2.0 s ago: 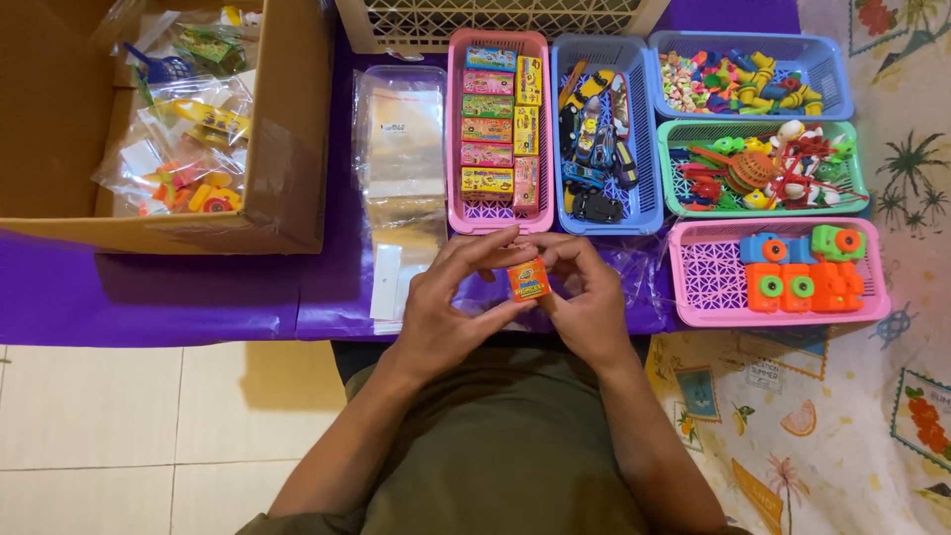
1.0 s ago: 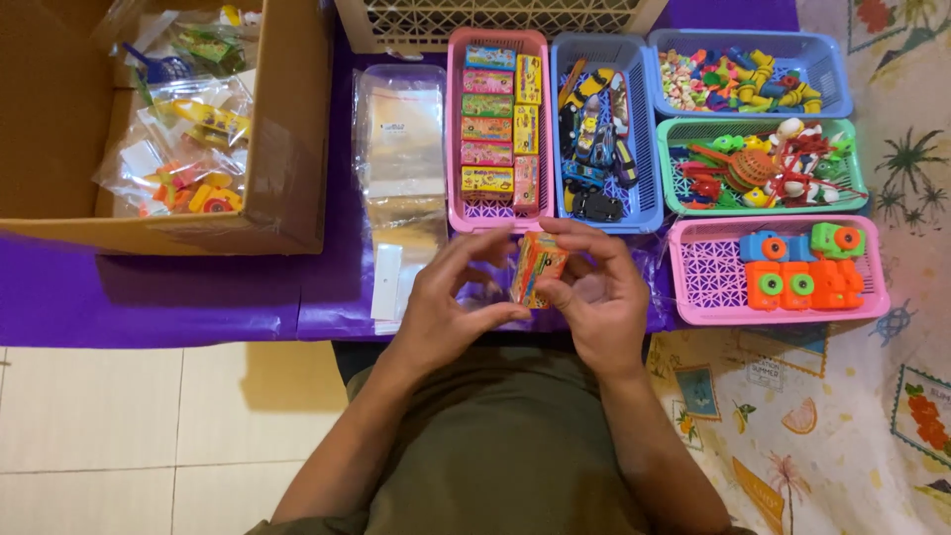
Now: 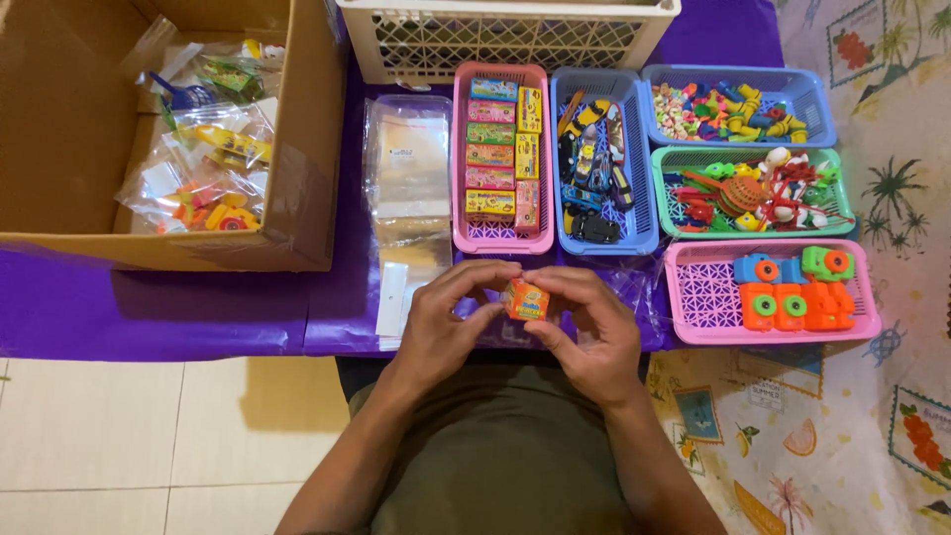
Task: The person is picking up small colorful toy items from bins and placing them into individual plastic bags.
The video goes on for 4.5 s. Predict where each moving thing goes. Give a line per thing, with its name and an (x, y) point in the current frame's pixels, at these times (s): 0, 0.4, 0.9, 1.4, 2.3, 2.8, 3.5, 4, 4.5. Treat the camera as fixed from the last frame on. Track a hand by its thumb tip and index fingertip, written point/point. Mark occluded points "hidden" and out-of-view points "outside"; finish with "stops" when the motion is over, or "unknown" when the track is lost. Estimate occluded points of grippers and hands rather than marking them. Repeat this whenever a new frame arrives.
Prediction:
small orange box: (528, 299) (529, 298) (517, 283) (525, 283) (526, 272) (522, 286) (524, 293) (526, 288) (511, 271)
left hand: (507, 301)/(517, 270) (516, 324)/(522, 267) (520, 312)/(510, 259) (519, 308)/(510, 250) (519, 316)/(505, 244) (522, 312)/(508, 244) (518, 310)/(512, 273) (518, 315)/(512, 251) (518, 320)/(487, 224)
right hand: (524, 322)/(538, 276) (524, 326)/(534, 288) (528, 309)/(532, 250) (537, 297)/(536, 249) (530, 310)/(548, 242) (531, 307)/(548, 244) (534, 304)/(544, 248) (529, 307)/(535, 268) (539, 294)/(536, 259)

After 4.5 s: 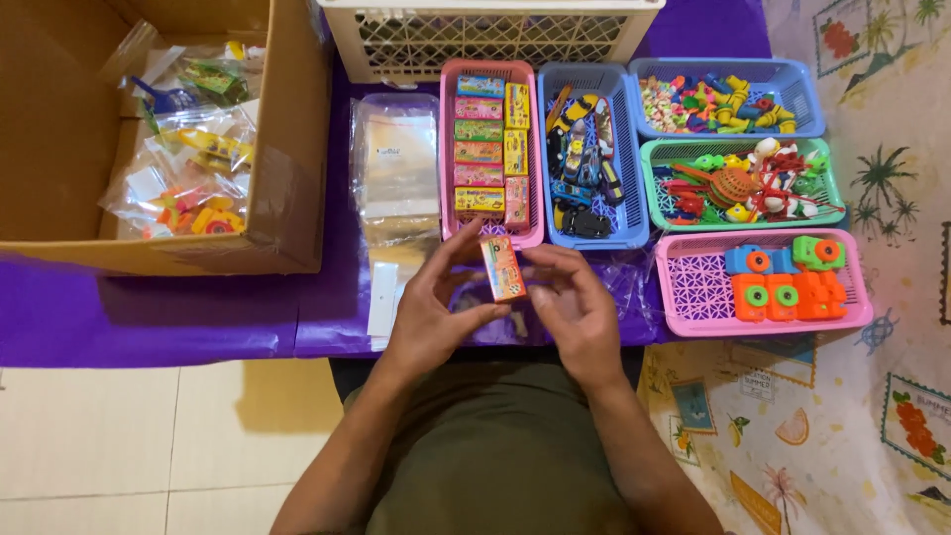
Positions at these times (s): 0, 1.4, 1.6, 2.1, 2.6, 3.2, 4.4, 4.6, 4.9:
small orange box: (504, 267) (564, 296) (566, 299) (560, 306) (573, 299) (558, 304) (558, 304) (565, 300) (568, 298)
clear plastic bag with white header: (444, 302) (474, 307) (472, 308) (473, 307) (477, 304) (478, 305) (477, 301) (473, 299) (469, 302)
left hand: (511, 316)/(478, 220) (513, 313)/(509, 308) (507, 310)/(503, 309) (504, 311)/(502, 308) (500, 305)/(498, 304) (483, 286)/(484, 289) (454, 299)/(452, 276) (461, 296)/(457, 267) (492, 300)/(493, 281)
right hand: (532, 290)/(529, 254) (569, 311)/(555, 283) (569, 314)/(556, 288) (567, 320)/(551, 302) (578, 316)/(568, 292) (519, 299)/(516, 293) (536, 307)/(538, 280) (551, 319)/(564, 276) (570, 321)/(571, 287)

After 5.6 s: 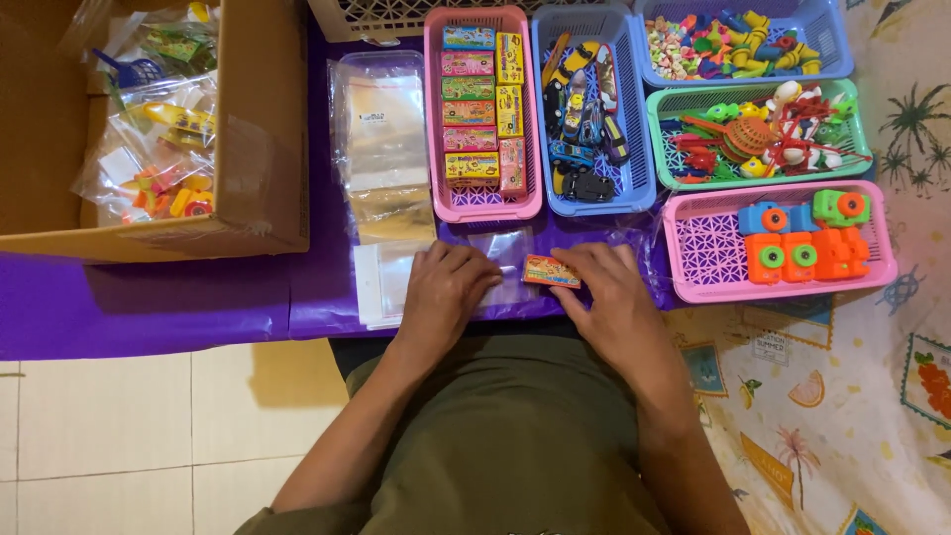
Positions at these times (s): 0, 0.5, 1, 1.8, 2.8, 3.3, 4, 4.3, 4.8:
small orange box: (551, 272) (554, 267) (550, 272) (517, 273) (497, 271) (487, 270) (508, 297) (508, 288) (508, 288)
clear plastic bag with white header: (465, 275) (466, 274) (469, 278) (469, 271) (465, 270) (479, 269) (528, 280) (528, 266) (520, 267)
left hand: (501, 277)/(500, 272) (501, 273)/(499, 266) (499, 273)/(499, 270) (503, 276)/(507, 271) (509, 272)/(507, 273) (487, 272)/(486, 235) (514, 336)/(515, 280) (522, 324)/(509, 278) (497, 280)/(492, 222)
right hand: (556, 290)/(547, 254) (561, 284)/(551, 247) (554, 288)/(550, 260) (548, 289)/(551, 271) (538, 290)/(536, 272) (534, 274)/(543, 251) (560, 296)/(569, 261) (545, 295)/(570, 253) (552, 274)/(555, 275)

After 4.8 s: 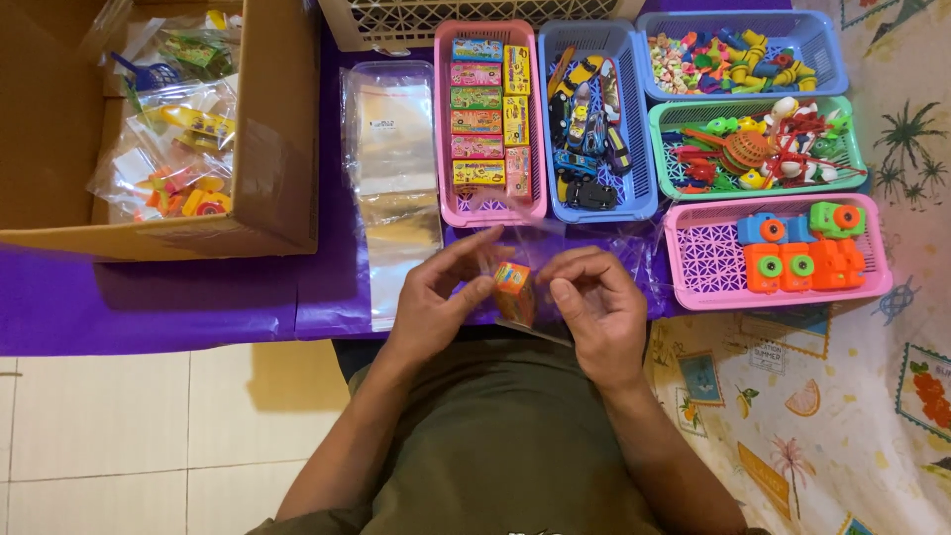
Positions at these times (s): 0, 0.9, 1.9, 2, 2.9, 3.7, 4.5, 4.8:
small orange box: (513, 290) (511, 296) (506, 294) (506, 294) (501, 289) (503, 296) (500, 309) (497, 315)
clear plastic bag with white header: (523, 272) (518, 270) (508, 270) (508, 270) (507, 263) (509, 269) (504, 286) (503, 284)
left hand: (500, 285)/(497, 229) (502, 281)/(498, 260) (475, 264)/(479, 266) (474, 262)/(480, 266) (485, 273)/(485, 250) (505, 282)/(502, 254) (475, 266)/(491, 270) (483, 268)/(486, 267)
right hand: (554, 279)/(557, 280) (563, 267)/(564, 270) (525, 281)/(534, 244) (516, 285)/(528, 248) (535, 273)/(538, 278) (534, 279)/(540, 278) (540, 272)/(542, 286) (532, 283)/(537, 297)

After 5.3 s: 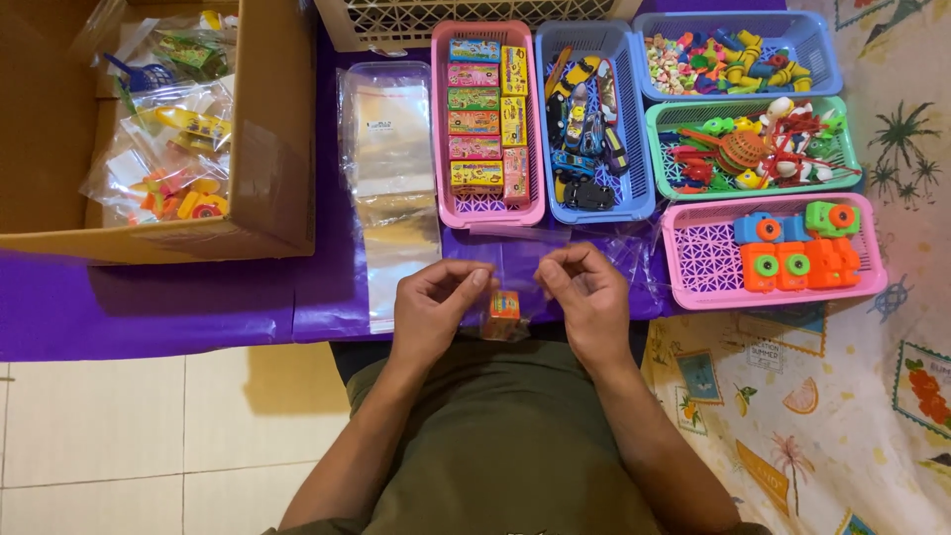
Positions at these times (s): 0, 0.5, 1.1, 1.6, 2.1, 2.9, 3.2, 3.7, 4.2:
small orange box: (504, 312) (501, 316) (500, 313) (513, 324) (508, 328) (469, 317) stops
clear plastic bag with white header: (511, 282) (508, 283) (499, 297) (508, 302) (503, 301) (476, 286) (477, 285) (481, 284) (484, 285)
thin clear peel-off strip: hidden hidden hidden (521, 275) (529, 277) (649, 229) (654, 225) (658, 220) (642, 237)
left hand: (486, 275)/(491, 267) (482, 262)/(486, 254) (506, 285)/(506, 263) (514, 298)/(522, 279) (513, 298)/(521, 275) (446, 261)/(433, 223) (456, 264)/(434, 219) (459, 267)/(435, 218) (464, 270)/(442, 220)
right hand: (546, 263)/(544, 265) (542, 271)/(540, 276) (513, 283)/(514, 276) (529, 275)/(521, 273) (545, 270)/(542, 276) (666, 222)/(668, 218) (671, 216)/(672, 210) (675, 214)/(670, 197) (658, 231)/(652, 226)

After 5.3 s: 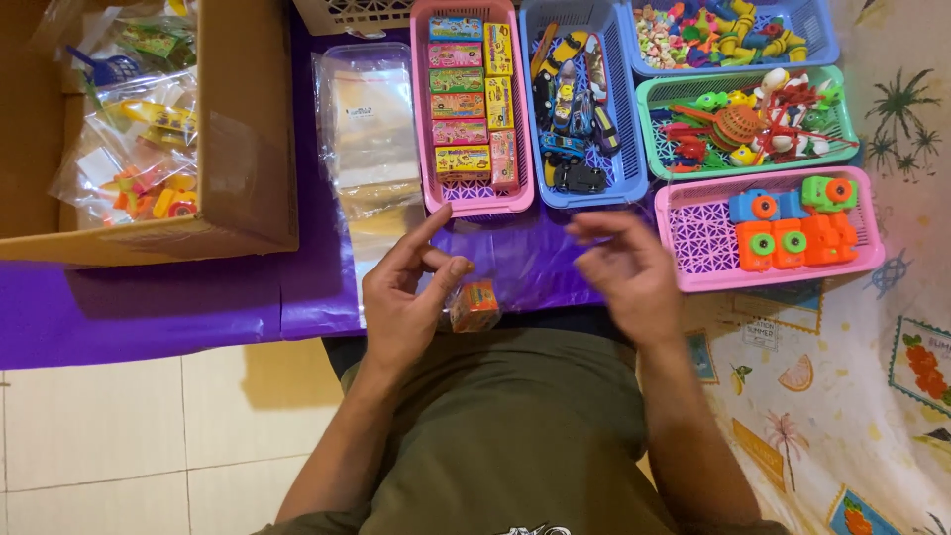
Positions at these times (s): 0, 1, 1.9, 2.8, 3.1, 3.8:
small orange box: (475, 305) (492, 306) (493, 318) stops
clear plastic bag with white header: (484, 273) (497, 271) (495, 283) (497, 288) stops
left hand: (466, 264)/(443, 210) (478, 260)/(476, 238) (461, 239)/(466, 225) (457, 252)/(476, 241) stops
right hand: (575, 258)/(579, 222) (532, 259)/(532, 248) (527, 241)/(527, 221) (530, 244)/(526, 240) stops

